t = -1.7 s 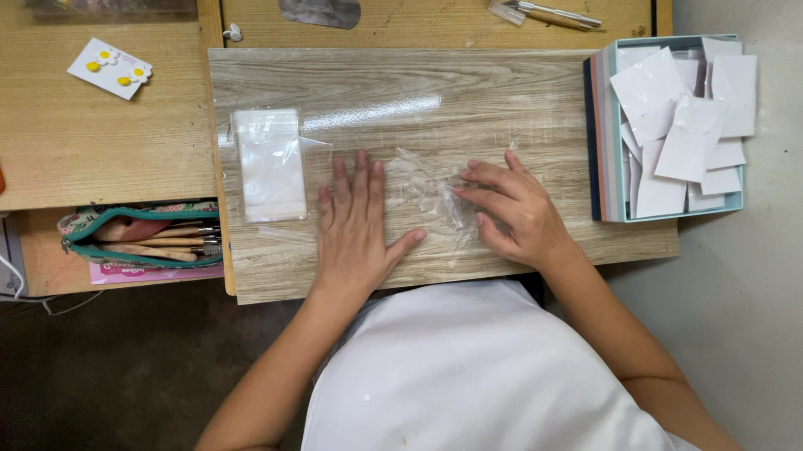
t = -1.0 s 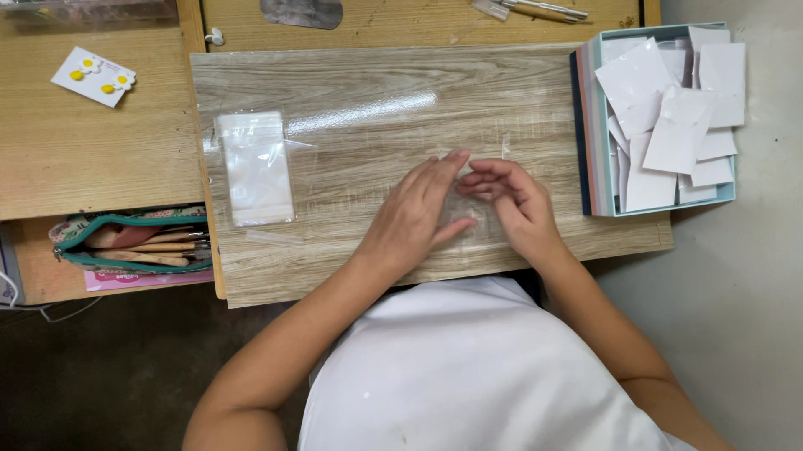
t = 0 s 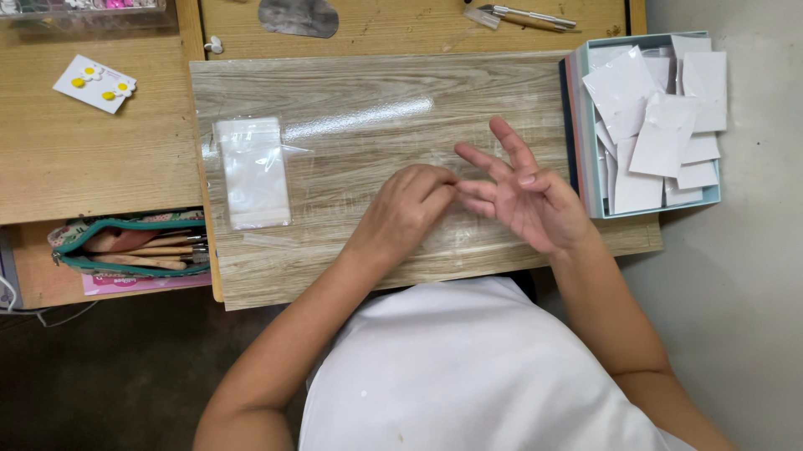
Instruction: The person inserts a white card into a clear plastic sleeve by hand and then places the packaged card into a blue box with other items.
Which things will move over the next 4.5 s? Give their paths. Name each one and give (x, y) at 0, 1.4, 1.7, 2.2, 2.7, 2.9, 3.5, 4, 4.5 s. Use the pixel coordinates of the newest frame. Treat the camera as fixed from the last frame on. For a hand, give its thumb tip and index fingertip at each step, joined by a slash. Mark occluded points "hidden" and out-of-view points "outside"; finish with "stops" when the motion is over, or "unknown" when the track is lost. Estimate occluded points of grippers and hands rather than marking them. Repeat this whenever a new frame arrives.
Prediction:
pile of clear plastic strips: (462, 223) (448, 217) (448, 210) (465, 197) (457, 188) (459, 187) (417, 192) (435, 192) (414, 199)
left hand: (457, 199)/(451, 195) (440, 187)/(433, 187) (436, 186)/(436, 181) (460, 241)/(472, 173) (452, 190)/(458, 176) (448, 169)/(466, 142) (396, 162)/(404, 118) (445, 181)/(423, 125) (395, 141)/(404, 100)
right hand: (523, 186)/(492, 121) (493, 171)/(471, 121) (481, 161)/(466, 126) (482, 136)/(476, 95) (493, 134)/(475, 102) (473, 165)/(459, 125) (398, 214)/(408, 139) (427, 207)/(432, 178) (390, 234)/(405, 158)

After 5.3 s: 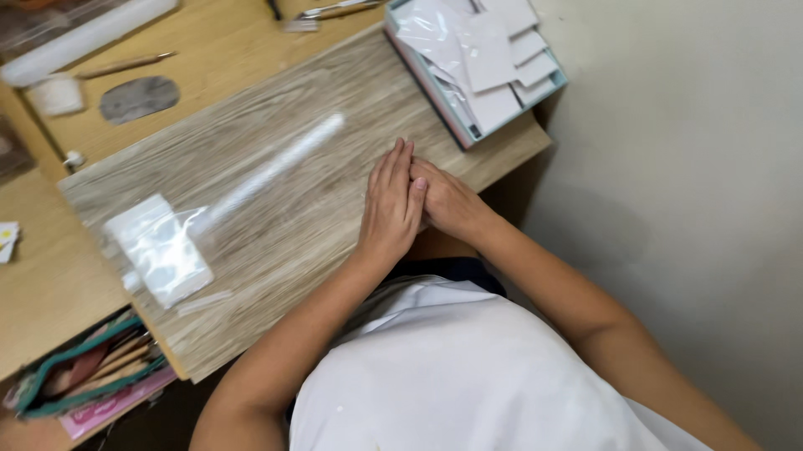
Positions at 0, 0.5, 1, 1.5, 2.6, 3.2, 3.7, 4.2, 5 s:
left hand: (422, 181)/(411, 144) (521, 183)/(520, 156) (569, 198)/(579, 163) (570, 189)/(592, 166) (527, 238)/(534, 199) (499, 223)/(490, 224) (488, 226)/(476, 219) (489, 268)/(491, 241) (389, 255)/(404, 234)
right hand: (402, 192)/(396, 181) (488, 193)/(489, 187) (520, 213)/(533, 184) (514, 214)/(523, 185) (553, 183)/(519, 189) (535, 170)/(499, 189) (506, 189)/(490, 190) (483, 246)/(496, 248) (421, 277)/(411, 278)

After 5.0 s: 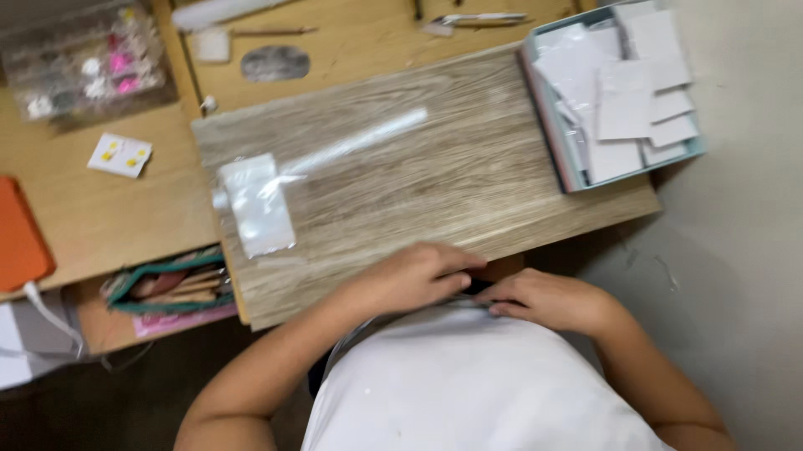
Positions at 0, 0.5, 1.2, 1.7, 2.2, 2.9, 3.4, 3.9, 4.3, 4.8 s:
stack of clear plastic sleeves: (257, 205) (259, 206) (284, 201) (271, 224) (259, 221) (234, 215) (211, 196) (157, 181) (141, 117) (141, 117)
left hand: (468, 280)/(486, 263) (292, 212)/(295, 190) (308, 209)/(278, 178) (300, 236)/(290, 202) (295, 214)/(290, 212) (318, 243)/(273, 213) (306, 226)/(283, 204) (290, 201)/(257, 160) (249, 62)/outside outside
right hand: (488, 310)/(475, 305) (374, 228)/(354, 215) (333, 199)/(320, 179) (331, 199)/(313, 178) (300, 184)/(290, 169) (315, 187)/(325, 181) (298, 193)/(299, 185) (289, 181)/(278, 163) (271, 54)/(253, 27) outside

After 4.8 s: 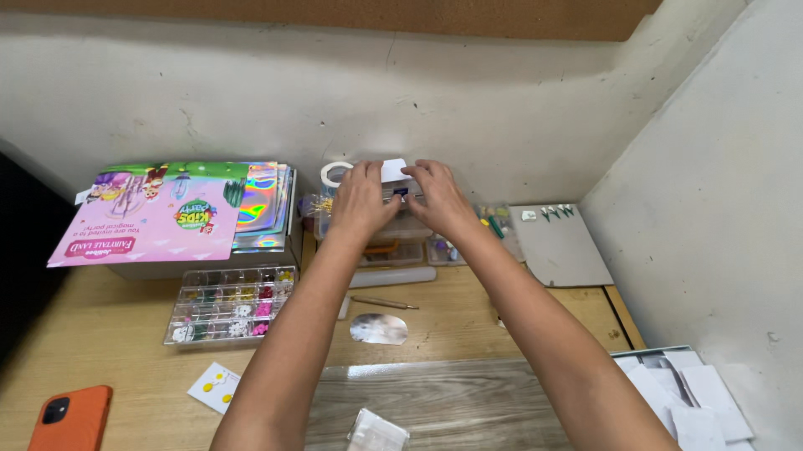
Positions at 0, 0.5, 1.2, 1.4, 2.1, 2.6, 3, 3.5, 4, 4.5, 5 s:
small stack of white cards: (391, 170) (389, 171) (392, 172) (391, 172) (394, 175) (436, 349) outside outside outside outside outside
left hand: (397, 200)/(380, 166) (398, 189)/(378, 167) (396, 189)/(380, 171) (394, 195)/(381, 172) (392, 184)/(390, 170) (430, 360)/(427, 322) outside outside outside outside outside
right hand: (409, 198)/(405, 172) (408, 194)/(402, 171) (411, 191)/(401, 173) (412, 187)/(400, 171) (410, 195)/(400, 170) (464, 343)/(450, 321) outside outside outside outside outside/(501, 449)

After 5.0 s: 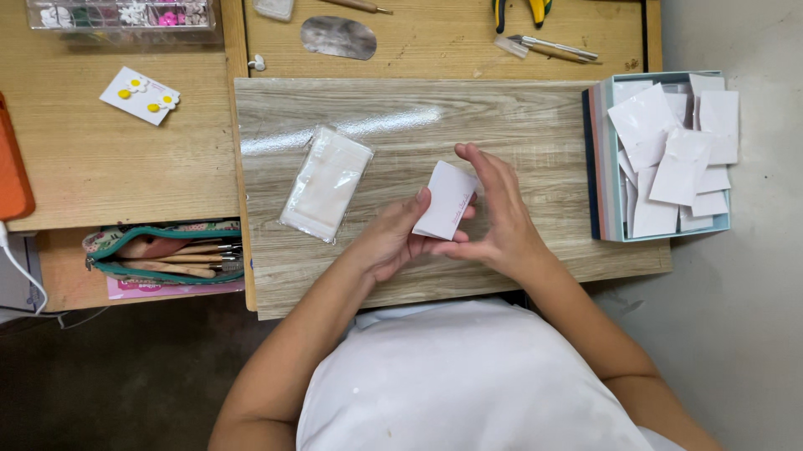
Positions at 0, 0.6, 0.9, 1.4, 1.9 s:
small stack of white cards: (444, 200) (436, 202) (435, 203) (432, 213) (441, 190)
left hand: (430, 181)/(457, 208) (428, 188)/(446, 186) (435, 184)/(447, 186) (437, 182)/(445, 197) (434, 222)/(433, 156)
right hand: (429, 255)/(469, 145) (421, 242)/(443, 155) (420, 237)/(434, 161) (443, 226)/(441, 182) (451, 211)/(454, 169)

